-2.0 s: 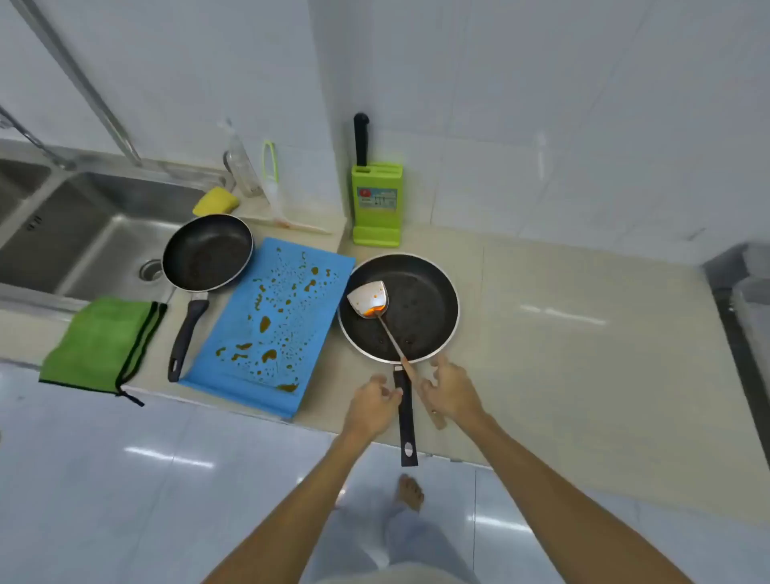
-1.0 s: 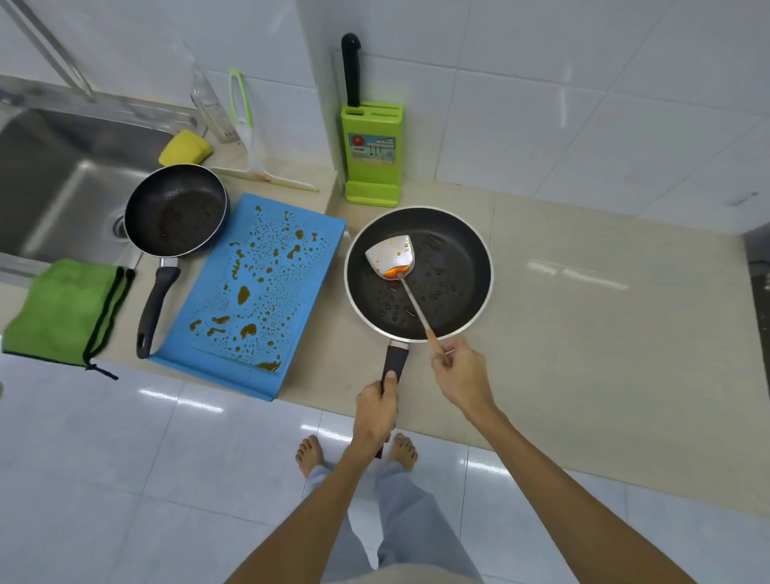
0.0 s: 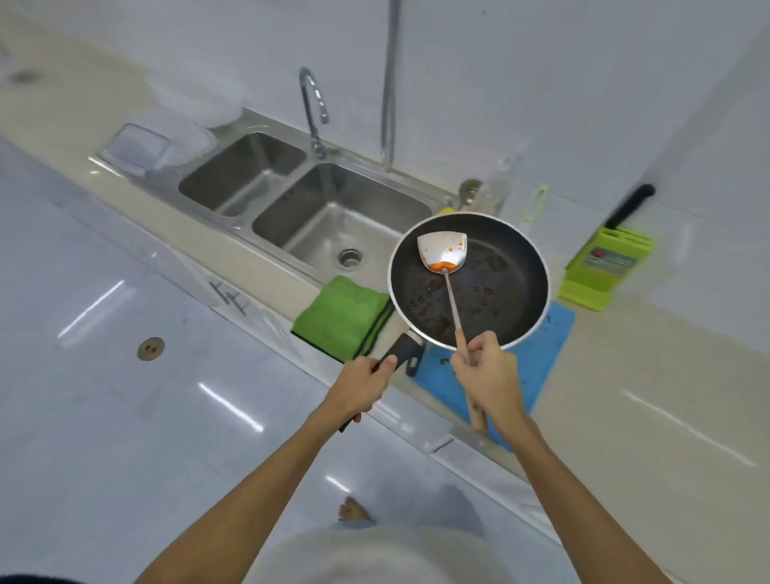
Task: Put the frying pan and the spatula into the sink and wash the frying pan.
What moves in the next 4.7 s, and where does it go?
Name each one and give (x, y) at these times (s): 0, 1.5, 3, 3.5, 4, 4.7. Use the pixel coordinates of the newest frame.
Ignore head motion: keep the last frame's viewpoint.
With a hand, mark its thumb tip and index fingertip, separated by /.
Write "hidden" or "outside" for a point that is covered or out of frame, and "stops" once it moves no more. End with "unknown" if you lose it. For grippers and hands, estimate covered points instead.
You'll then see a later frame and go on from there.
large purple frying pan with black interior: (469, 282) (304, 177) (320, 181) (320, 183) (321, 183) (315, 184)
metal spatula with wooden handle: (455, 311) (342, 190) (374, 241) stops
left hand: (392, 356)/(383, 387) (244, 201)/(230, 218) (255, 201)/(239, 210) (256, 205)/(243, 216) (257, 204)/(246, 213) (252, 205)/(238, 209)
right hand: (459, 355)/(472, 357) (327, 221)/(328, 226) (365, 229)/(371, 233) (295, 144)/(311, 130) stops

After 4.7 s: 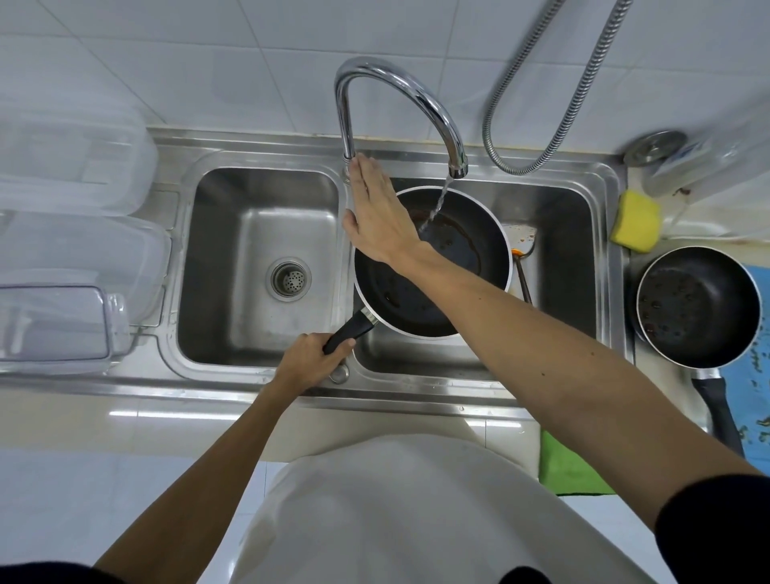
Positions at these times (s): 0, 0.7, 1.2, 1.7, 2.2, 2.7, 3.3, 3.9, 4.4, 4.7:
large purple frying pan with black interior: (433, 261) (425, 261) (436, 260) (452, 251) (466, 243) (460, 242) (445, 223) (454, 234) (453, 244) (446, 228)
yellow sponge: (636, 220) (636, 220) (636, 220) (633, 201) (449, 217) (438, 190) (393, 278) (401, 189) (421, 197) (393, 229)
left hand: (350, 340)/(337, 361) (340, 349)/(321, 372) (357, 344)/(344, 367) (367, 335)/(354, 359) (378, 327)/(361, 352) (365, 330)/(345, 353) (366, 320)/(346, 340) (372, 330)/(352, 344) (369, 335)/(352, 351) (367, 323)/(347, 341)
right hand: (349, 210)/(359, 164) (344, 215)/(357, 167) (517, 249)/(519, 233) (620, 216)/(649, 204) (444, 230)/(451, 204) (428, 200)/(448, 184) (397, 288)/(393, 271) (378, 200)/(408, 183) (420, 212)/(427, 188) (401, 259)/(397, 228)

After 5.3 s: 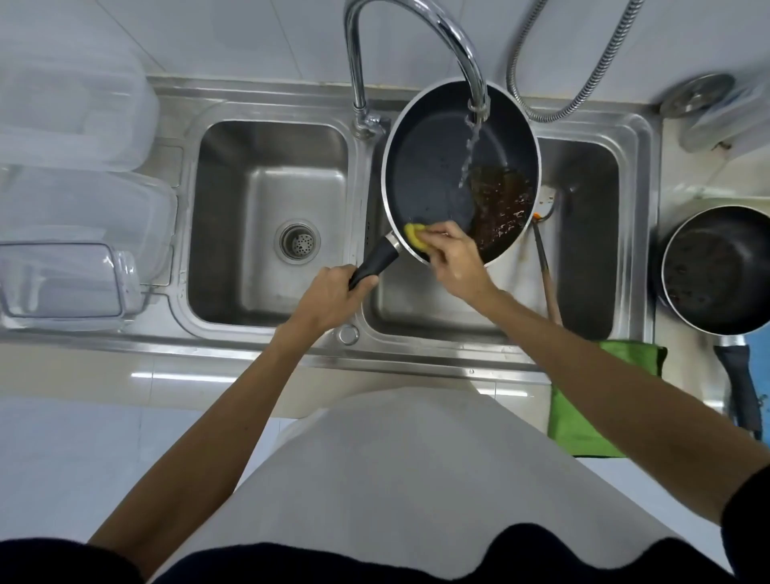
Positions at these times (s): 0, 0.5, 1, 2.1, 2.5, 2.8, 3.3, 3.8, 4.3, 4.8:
large purple frying pan with black interior: (461, 175) (465, 200) (479, 208) (456, 213) (455, 216) (456, 216) (453, 201) (460, 195) (463, 220) (465, 226)
yellow sponge: (417, 236) (497, 132) (525, 237) (467, 134) (400, 162) (392, 187) (416, 235) (561, 182) (424, 141) (515, 156)
left hand: (372, 277)/(352, 294) (370, 283)/(348, 284) (364, 281)/(359, 277) (390, 265)/(356, 259) (386, 257)/(353, 248) (391, 253)/(353, 246) (392, 241)/(359, 243) (375, 247)/(332, 259) (383, 260)/(350, 260) (360, 272)/(346, 252)
right hand: (436, 249)/(419, 232) (451, 106)/(466, 122) (524, 186)/(518, 185) (460, 151)/(472, 125) (419, 158)/(402, 158) (398, 185)/(385, 187) (425, 271)/(410, 235) (554, 204)/(552, 182) (435, 171)/(422, 140) (513, 163)/(513, 147)

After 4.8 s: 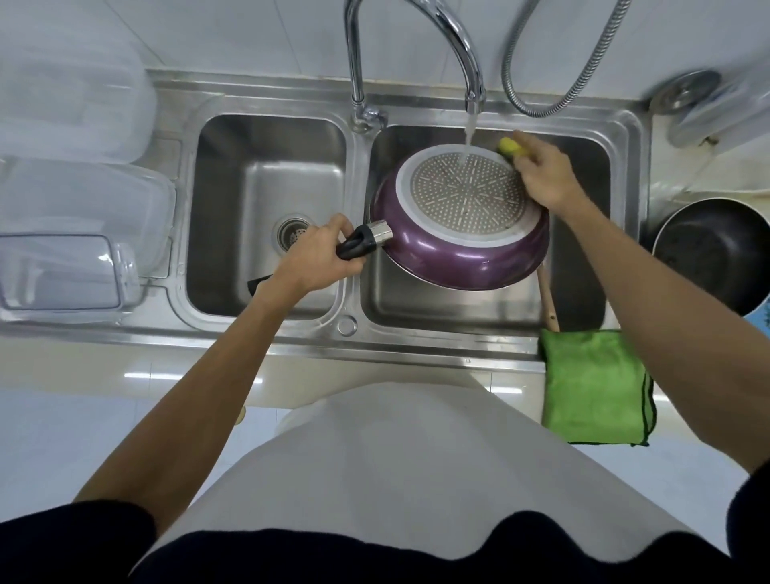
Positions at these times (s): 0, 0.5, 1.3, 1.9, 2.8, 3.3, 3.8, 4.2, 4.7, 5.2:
large purple frying pan with black interior: (462, 217) (484, 207) (485, 208) (479, 204) (465, 218) (468, 213) (493, 199) (489, 187) (493, 193) (511, 202)
yellow sponge: (510, 148) (558, 155) (473, 193) (398, 213) (646, 159) (674, 178) stops
chrome faucet handle: (371, 118) (371, 118) (371, 118) (371, 118) (371, 118) (371, 118) (371, 118) (371, 115) (379, 103) (377, 106)
left hand: (359, 262)/(346, 242) (373, 248)/(349, 263) (391, 253)/(365, 282) (393, 262)/(363, 288) (385, 257)/(353, 279) (394, 263)/(372, 294) (416, 270)/(399, 301) (366, 128)/(362, 104) (373, 93)/(376, 99) (445, 259)/(436, 263)
right hand: (508, 156)/(508, 140) (572, 152)/(552, 151) (468, 209)/(479, 177) (421, 229)/(401, 202) (666, 173)/(667, 166) (574, 209)/(599, 199) (545, 206)/(562, 174) (539, 167)/(549, 123) (529, 159)/(538, 124) (558, 177)/(561, 148)

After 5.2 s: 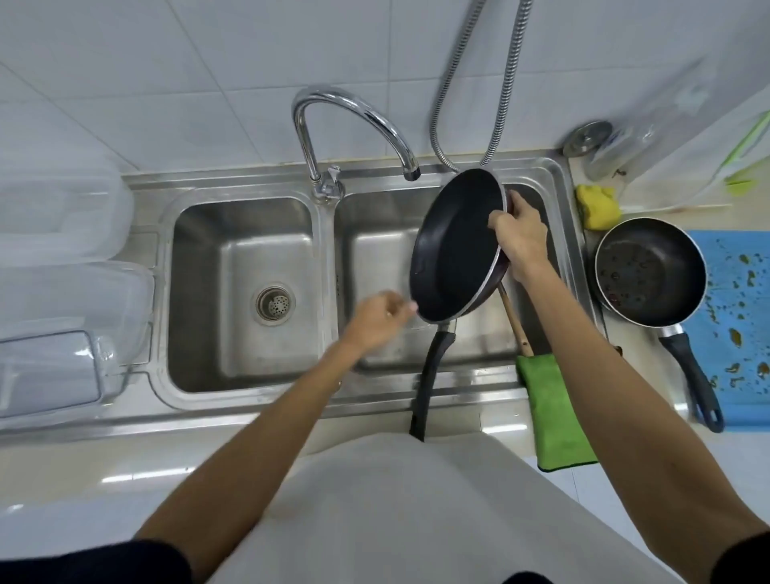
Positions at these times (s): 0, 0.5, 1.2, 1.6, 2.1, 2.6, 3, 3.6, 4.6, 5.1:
large purple frying pan with black interior: (461, 246) (493, 281) (493, 315) (511, 307) (538, 313) (540, 327) (499, 306) (457, 360) (394, 357) (408, 338)
green cloth: (558, 412) (558, 412) (596, 413) (608, 401) (612, 402) (616, 396) (615, 382) (492, 276) (431, 365) (373, 379)
left hand: (412, 304)/(406, 309) (460, 371)/(441, 392) (472, 412)/(458, 441) (487, 407)/(469, 429) (506, 410)/(484, 435) (491, 420)/(472, 450) (467, 422)/(443, 448) (407, 469)/(387, 482) (348, 456)/(360, 491) (346, 422)/(366, 471)
right hand: (494, 221)/(493, 196) (542, 238)/(541, 235) (546, 423)/(552, 419) (637, 398)/(637, 395) (627, 449)/(642, 408) (599, 403)/(609, 380) (628, 383)/(640, 352) (481, 279)/(477, 243) (447, 398)/(453, 344) (379, 414)/(378, 363)

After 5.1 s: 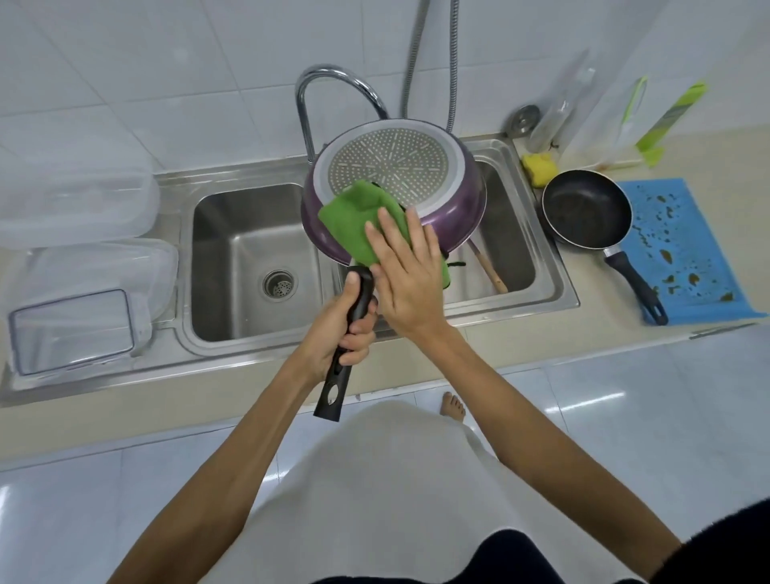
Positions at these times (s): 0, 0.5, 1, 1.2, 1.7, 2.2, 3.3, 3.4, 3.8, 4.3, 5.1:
large purple frying pan with black interior: (395, 193) (408, 219) (435, 201) (441, 216) (421, 239) (342, 287) (343, 295) (343, 294) (343, 295) (337, 284) (345, 286)
green cloth: (373, 226) (484, 175) (393, 173) (421, 131) (491, 190) (406, 270) (361, 266) (348, 284) (372, 274) (295, 270) (356, 335)
left hand: (355, 272)/(374, 308) (357, 298)/(355, 340) (381, 289)/(367, 311) (384, 299)/(367, 311) (330, 323)/(319, 319) (266, 373)/(261, 361) (289, 369)/(281, 372) (289, 365)/(281, 373) (290, 365)/(274, 376) (287, 358)/(266, 369) (292, 352)/(272, 363)
right hand: (379, 258)/(376, 220) (497, 148)/(475, 162) (371, 190)/(370, 167) (418, 139)/(420, 123) (505, 155)/(498, 165) (408, 252)/(407, 250) (353, 251)/(366, 240) (340, 279)/(353, 252) (365, 292)/(375, 264) (288, 286)/(295, 260) (359, 343)/(338, 336)

